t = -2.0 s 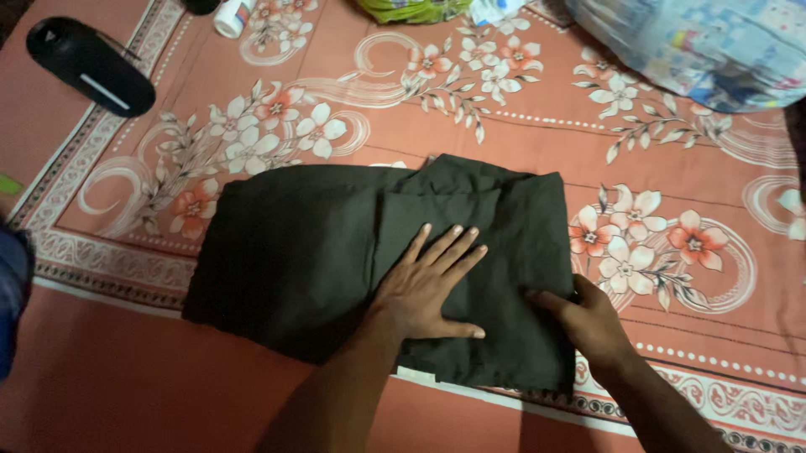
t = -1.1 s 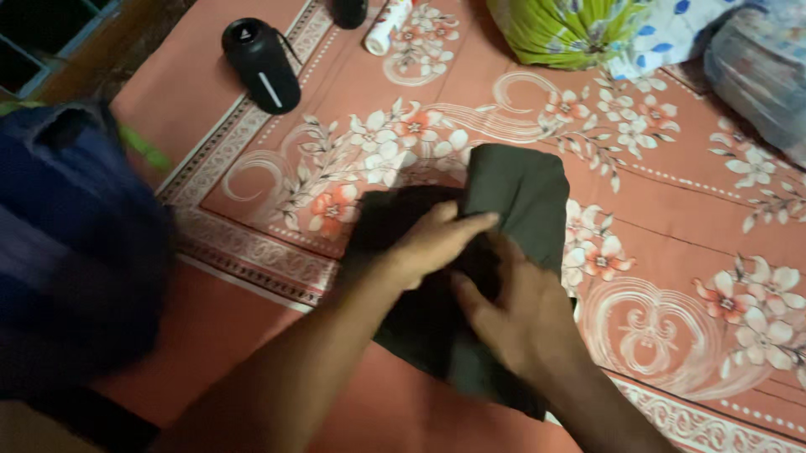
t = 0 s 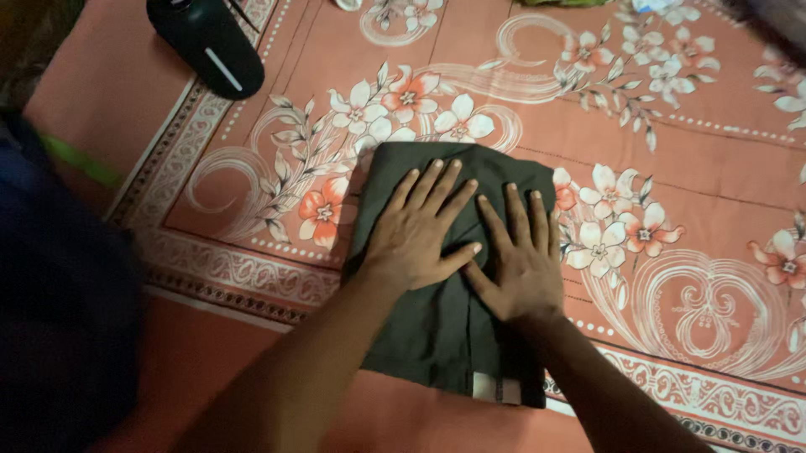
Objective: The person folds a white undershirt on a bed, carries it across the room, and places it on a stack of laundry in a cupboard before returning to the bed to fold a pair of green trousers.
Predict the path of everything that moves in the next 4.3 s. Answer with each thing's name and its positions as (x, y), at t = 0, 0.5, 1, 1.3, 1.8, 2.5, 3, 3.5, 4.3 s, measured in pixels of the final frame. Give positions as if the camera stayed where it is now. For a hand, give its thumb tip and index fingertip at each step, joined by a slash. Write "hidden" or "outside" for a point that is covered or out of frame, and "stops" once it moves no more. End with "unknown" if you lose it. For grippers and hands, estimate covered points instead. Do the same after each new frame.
dark green trousers: (453, 274) (447, 272) (451, 272) (450, 269) (464, 287) (491, 289) (551, 295) outside hidden
left hand: (475, 248)/(471, 178) (478, 257)/(485, 189) (481, 267)/(492, 192) (474, 269)/(485, 193) (480, 268)/(483, 203) (443, 271)/(434, 244) (509, 308)/(491, 256) outside unknown
right hand: (463, 267)/(482, 200) (464, 265)/(505, 204) (461, 283)/(505, 227) (451, 321)/(493, 261) (475, 340)/(510, 280) (559, 302)/(555, 287) (647, 339)/(631, 319) outside unknown

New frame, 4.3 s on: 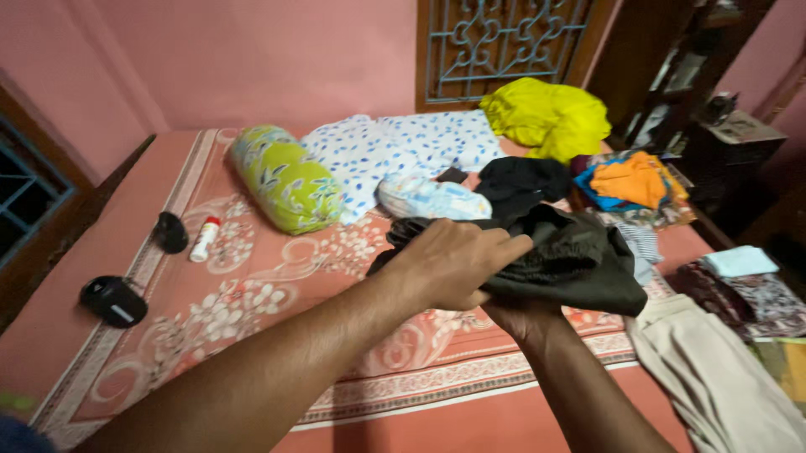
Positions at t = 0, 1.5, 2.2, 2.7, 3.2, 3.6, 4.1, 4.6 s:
dark green trousers: (542, 262) outside outside outside outside outside outside outside
left hand: (488, 290)/(519, 249) (682, 208)/(680, 183) outside outside outside outside outside outside
right hand: (530, 236)/(506, 233) outside outside unknown

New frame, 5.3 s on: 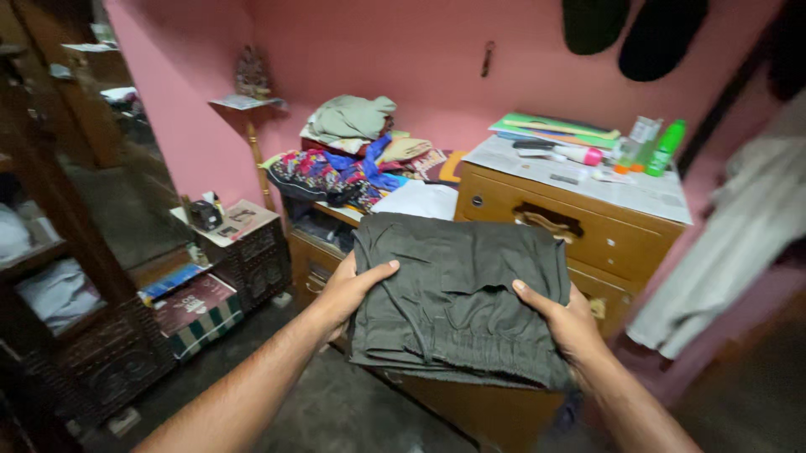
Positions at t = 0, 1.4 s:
dark green trousers: (458, 299) (376, 168)
left hand: (393, 265)/(392, 245) (347, 149)/(349, 146)
right hand: (519, 286)/(527, 275) (404, 162)/(411, 162)

